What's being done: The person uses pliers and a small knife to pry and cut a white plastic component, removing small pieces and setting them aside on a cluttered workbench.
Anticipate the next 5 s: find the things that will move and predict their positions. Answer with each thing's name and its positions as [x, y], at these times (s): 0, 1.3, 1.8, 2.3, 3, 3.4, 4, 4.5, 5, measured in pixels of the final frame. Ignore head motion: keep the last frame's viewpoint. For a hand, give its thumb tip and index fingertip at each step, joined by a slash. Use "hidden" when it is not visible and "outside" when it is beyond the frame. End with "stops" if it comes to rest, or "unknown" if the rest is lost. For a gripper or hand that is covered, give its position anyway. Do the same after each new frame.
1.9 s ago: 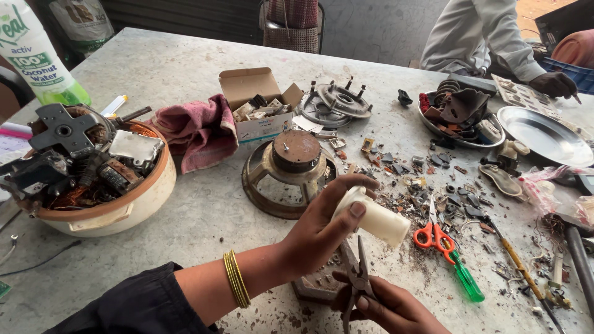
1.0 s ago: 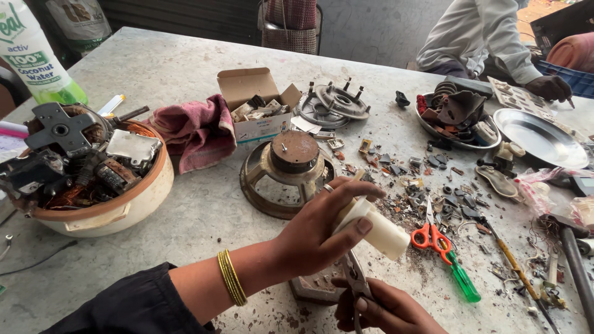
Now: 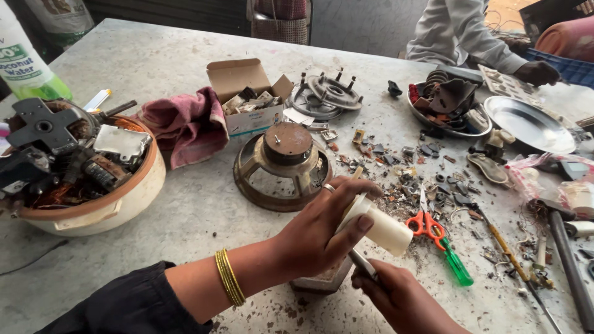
white plastic component: [378, 227] [345, 176] [362, 181] [355, 175] [335, 169] [343, 174] [340, 194] [341, 188] [338, 188]
metal needle-nose pliers: [365, 266] [378, 235] [391, 230] [385, 237] [365, 257] [364, 257] [375, 241] [362, 237] [375, 236]
left hand: [370, 222]/[376, 192] [341, 167]/[329, 167] [350, 189]/[333, 148] [333, 173]/[338, 158] [329, 173]/[323, 158] [336, 184]/[330, 156] [308, 167]/[343, 158] [313, 168]/[338, 157] [313, 174]/[336, 156]
right hand: [357, 286]/[359, 282] [381, 249]/[367, 248] [388, 244]/[370, 238] [380, 250]/[359, 243] [368, 284]/[352, 255] [375, 276]/[358, 262] [377, 263]/[369, 245] [366, 257]/[359, 241] [371, 255]/[367, 237]

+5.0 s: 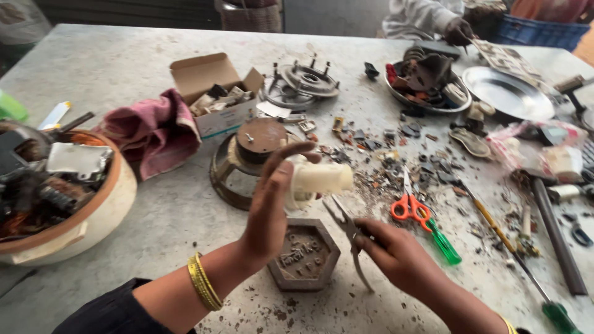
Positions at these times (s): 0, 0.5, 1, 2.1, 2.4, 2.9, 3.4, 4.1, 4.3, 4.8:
white plastic component: [316, 181] [316, 189] [318, 185] [344, 193] [338, 196] [328, 185] [321, 187] [326, 193] [325, 197] [330, 194]
orange-handled scissors: [409, 203] [403, 201] [424, 181] [394, 245] [373, 244] [354, 228] [352, 231] [378, 241] [375, 234] [378, 251]
left hand: [288, 169]/[312, 147] [287, 169]/[315, 154] [290, 162]/[322, 153] [334, 182]/[346, 166] [327, 178]/[336, 173] [310, 171]/[318, 163] [299, 170]/[307, 166] [308, 172]/[319, 164] [309, 170]/[326, 168] [312, 168]/[324, 162]
right hand: [360, 242]/[355, 224] [387, 213]/[411, 184] [422, 192]/[426, 159] [383, 244]/[371, 219] [370, 245]/[354, 225] [359, 244]/[347, 220] [359, 243]/[346, 221] [357, 247]/[346, 218] [364, 238]/[354, 224] [371, 245]/[362, 233]

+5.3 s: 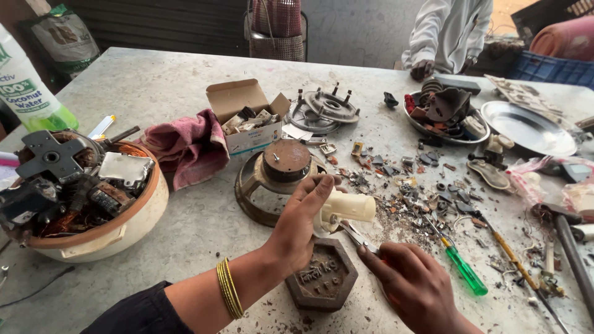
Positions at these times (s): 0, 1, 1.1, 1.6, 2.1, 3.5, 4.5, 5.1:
white plastic component: [344, 208] [352, 209] [343, 194] [323, 186] [336, 213] [339, 214] [340, 227] [351, 234]
orange-handled scissors: [374, 254] [399, 259] [398, 259] [427, 246] [435, 246] [416, 243] [398, 244] [391, 255]
left hand: [325, 180]/[335, 183] [338, 180]/[350, 177] [316, 166]/[338, 164] [305, 155]/[335, 160] [331, 173]/[365, 187] [291, 165]/[292, 156] [329, 222]/[337, 208] [343, 223]/[348, 202]
right hand: [380, 268]/[363, 248] [386, 262]/[379, 233] [396, 258]/[379, 240] [430, 242]/[412, 223] [438, 237]/[418, 222] [412, 239]/[399, 227] [387, 250]/[381, 221] [372, 267]/[377, 231]

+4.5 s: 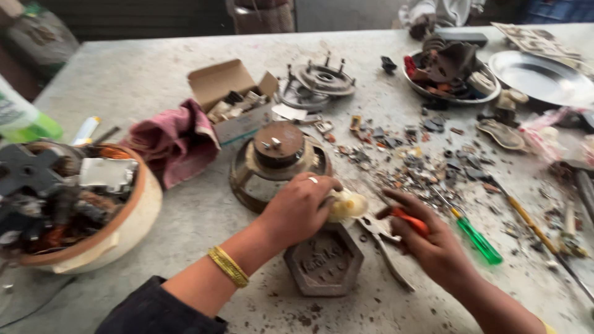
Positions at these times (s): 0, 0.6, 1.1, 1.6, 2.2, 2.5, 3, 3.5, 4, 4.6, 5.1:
white plastic component: [344, 205] [356, 211] [363, 221] [364, 249] [334, 186] [340, 176] [331, 177] [342, 188] [330, 166] [331, 164] [317, 161]
metal needle-nose pliers: [381, 243] [381, 243] [381, 243] [381, 243] [381, 243] [381, 243] [381, 243] [381, 243] [381, 243] [371, 236] [377, 213]
orange-handled scissors: [405, 216] [416, 226] [467, 238] [475, 241] [458, 222] [486, 214] [403, 263] [385, 269] [416, 215] [407, 214] [407, 214]
left hand: [331, 202]/[338, 186] [345, 202]/[348, 180] [346, 204]/[350, 176] [355, 211]/[370, 209] [354, 195]/[338, 152] [324, 158]/[335, 150] [310, 142]/[336, 148] [327, 159]/[354, 169] [312, 153]/[335, 146] [313, 151]/[331, 154] [292, 147]/[303, 140]
right hand: [394, 223]/[386, 194] [379, 243]/[381, 206] [393, 245]/[389, 210] [398, 241]/[395, 205] [427, 212]/[414, 186] [500, 192]/[483, 188] [420, 255]/[407, 230] [401, 261]/[390, 229] [407, 223]/[412, 187] [403, 237]/[407, 228] [417, 222]/[400, 211]

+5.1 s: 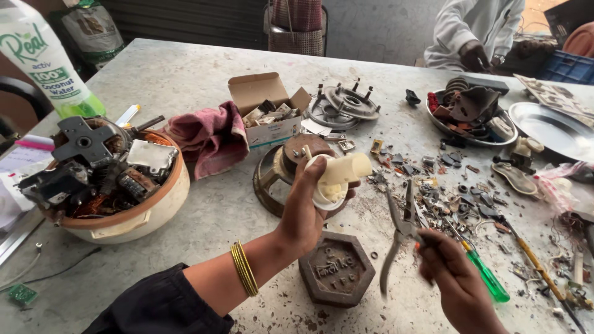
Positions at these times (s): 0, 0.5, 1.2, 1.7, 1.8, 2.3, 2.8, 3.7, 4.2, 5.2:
white plastic component: [337, 178] [337, 178] [379, 217] [384, 221] [384, 222] [385, 224] [386, 233] [360, 200] [371, 209] [376, 214]
metal needle-nose pliers: [403, 232] [408, 243] [374, 284] [376, 283] [376, 283] [378, 277] [381, 277] [376, 281] [375, 276] [378, 283]
left hand: [318, 161]/[327, 156] [318, 161]/[332, 156] [364, 201]/[371, 180] [373, 207]/[378, 182] [374, 206]/[380, 182] [379, 213]/[382, 184] [382, 225]/[384, 194] [348, 182]/[353, 176] [358, 192]/[362, 181] [361, 195]/[365, 185]
right hand: [426, 252]/[410, 240] [417, 258]/[390, 243] [390, 306]/[370, 294] [391, 301]/[368, 293] [392, 300]/[369, 298] [393, 289]/[377, 286] [386, 292]/[374, 287] [385, 295]/[382, 284] [387, 294]/[389, 284] [386, 298]/[376, 279]

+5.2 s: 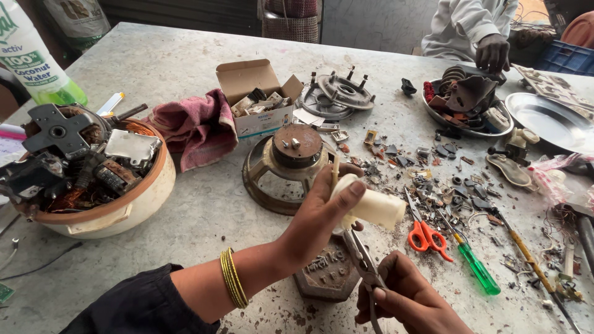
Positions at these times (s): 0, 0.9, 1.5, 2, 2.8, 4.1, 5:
white plastic component: [369, 206] [380, 226] [375, 226] [352, 193] [389, 234] [340, 182] [366, 196]
metal needle-nose pliers: [370, 276] [370, 270] [369, 281] [377, 267] [378, 304] [402, 242] [380, 264]
left hand: [354, 187]/[358, 176] [379, 214]/[371, 188] [359, 192]/[380, 198] [324, 158]/[369, 175] [374, 220]/[369, 217] [311, 161]/[355, 171] [345, 176]/[358, 166]
right hand: [379, 290]/[369, 271] [372, 286]/[362, 267] [376, 302]/[363, 312] [385, 282]/[365, 281] [384, 273]/[391, 263] [418, 257]/[419, 252] [383, 278]/[380, 262]

